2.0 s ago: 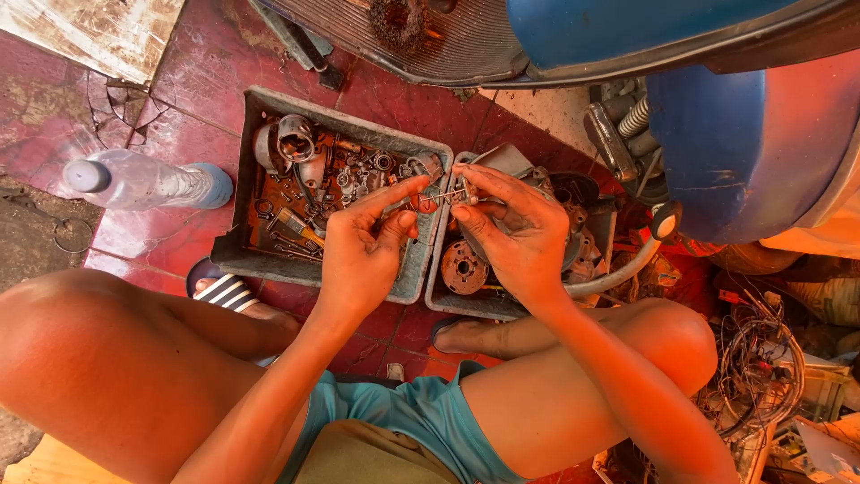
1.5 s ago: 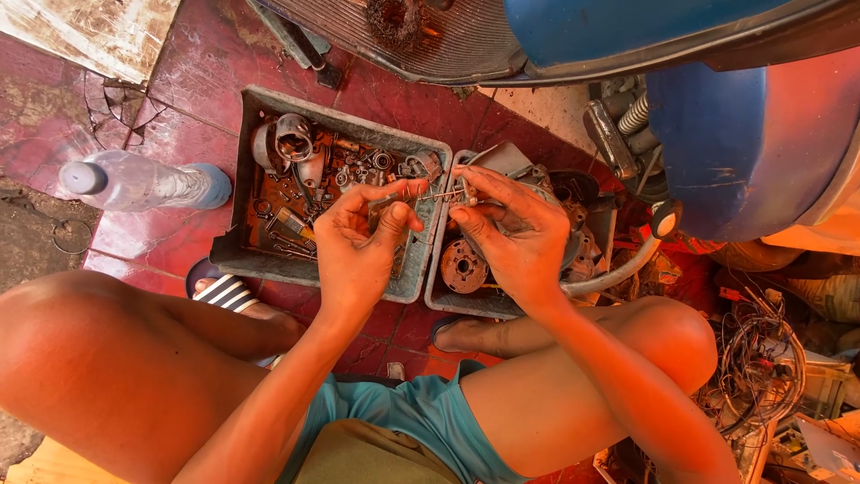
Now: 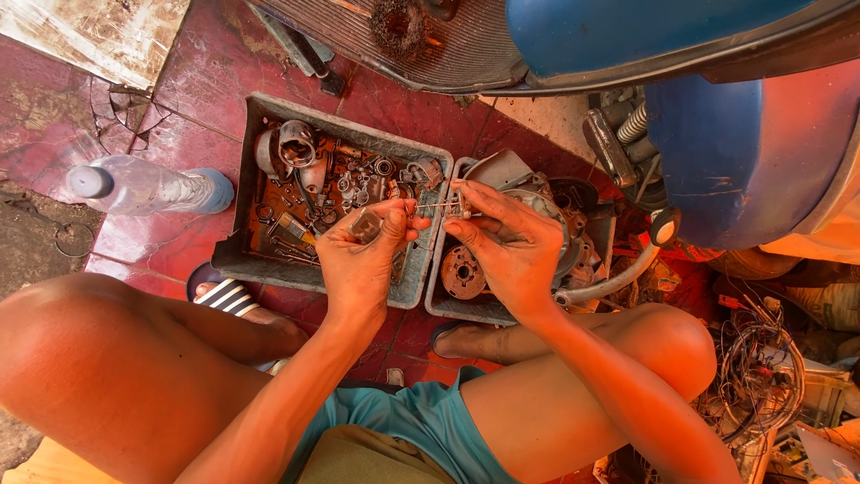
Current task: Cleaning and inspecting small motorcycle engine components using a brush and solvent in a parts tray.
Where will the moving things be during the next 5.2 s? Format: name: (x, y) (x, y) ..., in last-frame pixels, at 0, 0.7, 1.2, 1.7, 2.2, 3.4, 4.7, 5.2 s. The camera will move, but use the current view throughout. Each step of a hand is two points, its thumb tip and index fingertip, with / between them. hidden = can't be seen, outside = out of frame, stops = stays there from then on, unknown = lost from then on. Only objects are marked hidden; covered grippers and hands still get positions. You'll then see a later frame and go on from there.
small metal carburetor cap with rods: (454, 206) (449, 222) (441, 230) (440, 233) (436, 234) (442, 229) (433, 240) (433, 240)
left hand: (401, 209)/(402, 204) (408, 218)/(406, 213) (405, 221)/(404, 216) (404, 224)/(406, 216) (394, 210)/(404, 205) (398, 217)/(396, 207) (402, 230)/(399, 219) (405, 232)/(404, 223)
right hand: (445, 220)/(467, 184) (433, 245)/(454, 217) (448, 254)/(455, 228) (445, 257)/(454, 232) (438, 254)/(448, 229) (448, 251)/(455, 226) (421, 258)/(440, 238) (421, 259)/(440, 244)

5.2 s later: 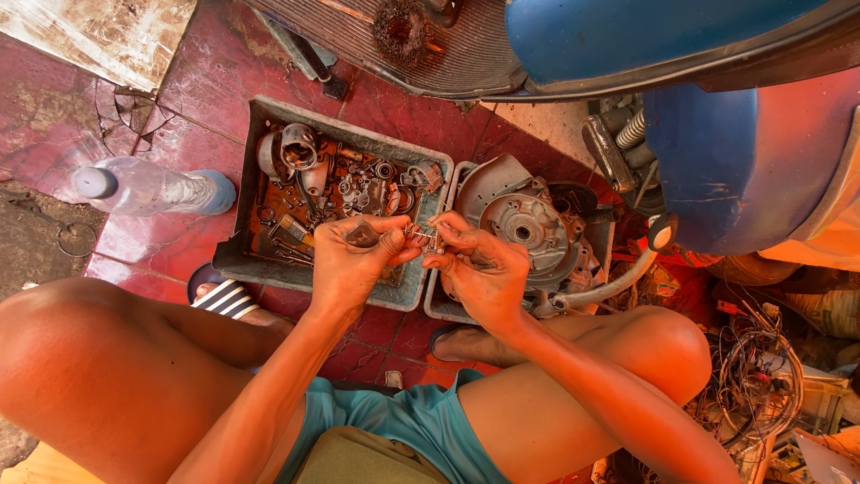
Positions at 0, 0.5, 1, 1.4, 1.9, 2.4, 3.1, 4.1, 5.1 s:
small metal carburetor cap with rods: (431, 239) (433, 241) (421, 243) (416, 237) (414, 226) (420, 229) (424, 238) (434, 231) (414, 232)
flat metal carburetor slide: (361, 237) (376, 246) (373, 245) (363, 241) (369, 244) (367, 239) (371, 229) (394, 236) (396, 225)
left hand: (405, 231)/(403, 223) (433, 247)/(425, 245) (412, 241)/(410, 236) (398, 225)/(398, 219) (398, 225)/(403, 227) (390, 221)/(401, 231) (386, 214)/(396, 219) (395, 230)/(418, 229) (392, 234)/(415, 231)
right hand: (420, 257)/(438, 242) (418, 259)/(435, 238) (415, 253)/(420, 227) (415, 247)/(415, 219) (426, 236)/(413, 210) (423, 237)/(421, 211) (430, 238)/(423, 222) (445, 217)/(428, 209) (424, 223)/(410, 208)

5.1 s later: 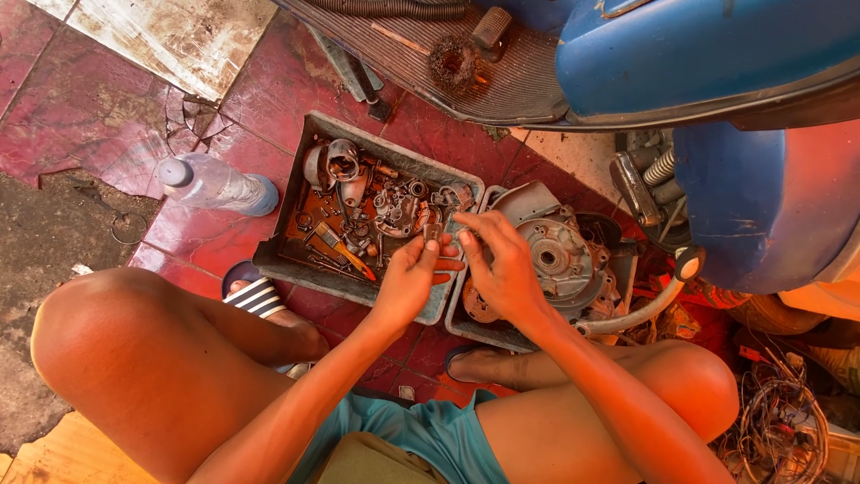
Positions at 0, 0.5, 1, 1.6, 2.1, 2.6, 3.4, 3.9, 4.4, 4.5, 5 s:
yellow paintbrush with red tip: (341, 249) (341, 249) (341, 249) (341, 249) (350, 242) (391, 203) (449, 212) (455, 206) (451, 212) (460, 209) (466, 207)
flat metal carburetor slide: (433, 234) (413, 247) (373, 239) (338, 247) (341, 244) (373, 206) (424, 224) (426, 222) stops
left hand: (428, 243)/(450, 242) (411, 242)/(433, 249) (374, 244)/(387, 251) (341, 247)/(349, 254) (344, 246)/(352, 254) (377, 209)/(383, 210) (426, 233)/(444, 238) (429, 234)/(441, 245) (434, 237)/(443, 249) (429, 235)/(444, 246) (436, 236)/(447, 258)
right hand: (465, 232)/(452, 217) (425, 277)/(416, 251) (452, 291)/(444, 265) (376, 287)/(380, 276) (367, 269)/(371, 262) (432, 181)/(428, 179) (461, 210)/(464, 198) (461, 211)/(462, 198) (464, 215)/(462, 205) (468, 208)/(464, 197) (474, 205)/(468, 198)

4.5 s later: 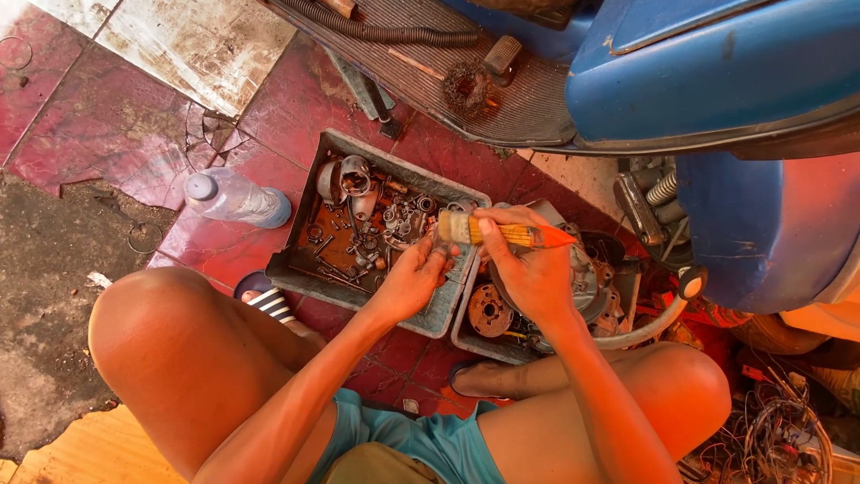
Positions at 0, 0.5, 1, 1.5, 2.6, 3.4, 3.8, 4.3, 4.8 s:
yellow paintbrush with red tip: (499, 233) (503, 231) (511, 227) (510, 228) (527, 237) (518, 238) stops
right hand: (482, 222)/(478, 212) (489, 219)/(482, 212) (501, 212)/(491, 203) (500, 215)/(491, 209) (505, 215)/(493, 206) (496, 220)/(489, 211) (501, 212)/(490, 201) stops

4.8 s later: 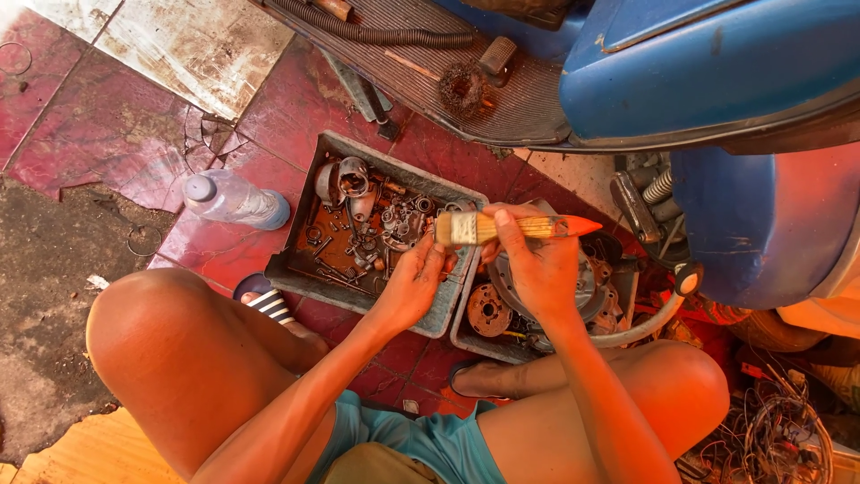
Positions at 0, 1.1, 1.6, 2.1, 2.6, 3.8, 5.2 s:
yellow paintbrush with red tip: (512, 227) (515, 224) (523, 221) (522, 225) (524, 229) (490, 243) (506, 233)
flat metal carburetor slide: (439, 238) (443, 230) (446, 228) (444, 233) (443, 237) (423, 231) (430, 231)
left hand: (442, 242)/(460, 258) (440, 242)/(448, 229) (442, 241)/(457, 257) (442, 240)/(458, 253) (445, 235)/(450, 265) (403, 218)/(421, 224) (420, 226)/(441, 216)
right hand: (501, 212)/(488, 204) (502, 209)/(494, 200) (514, 204)/(503, 192) (507, 207)/(497, 198) (511, 212)/(499, 203) (478, 232)/(465, 223) (491, 219)/(483, 208)

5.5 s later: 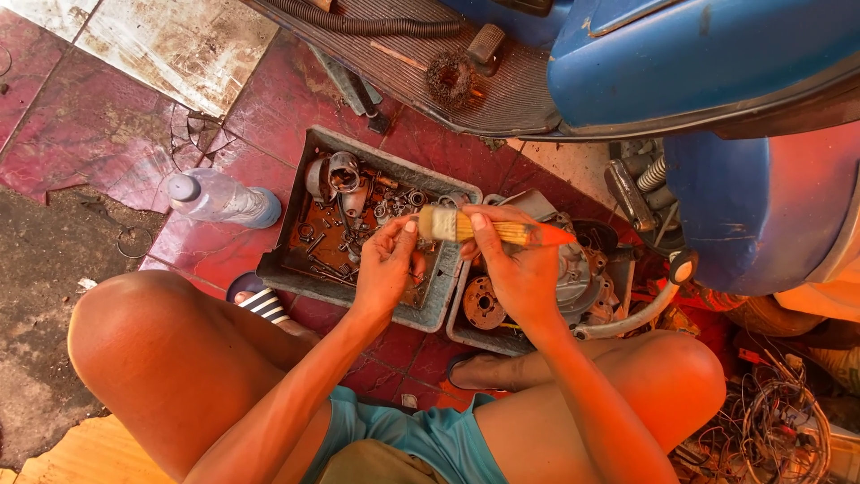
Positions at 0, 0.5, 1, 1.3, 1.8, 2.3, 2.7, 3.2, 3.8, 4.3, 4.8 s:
yellow paintbrush with red tip: (490, 230) (486, 232) (481, 234) (475, 237) (471, 239) (487, 231) (482, 234) (485, 229) (493, 227) stops
small metal carburetor cap with rods: hidden hidden hidden (402, 228) (400, 233) (411, 228) (407, 237) (408, 240) (425, 241) (427, 251) (429, 251)
left hand: (411, 222)/(429, 215) (409, 220)/(426, 216) (397, 221)/(412, 225) (393, 222)/(405, 227) (395, 229)/(401, 235) (400, 226)/(405, 232) (403, 235)/(409, 237) (413, 235)/(421, 239) (415, 233)/(423, 239) (427, 241)/(432, 248) (428, 238)/(432, 248)
right hand: (478, 215)/(465, 205) (469, 221)/(460, 211) (468, 222)/(457, 211) (460, 224)/(452, 217) (459, 227)/(449, 220) (473, 218)/(463, 211) (467, 221)/(456, 217) (468, 218)/(458, 211) (476, 213)/(468, 202) (479, 216)/(469, 209) (477, 216)/(469, 211)

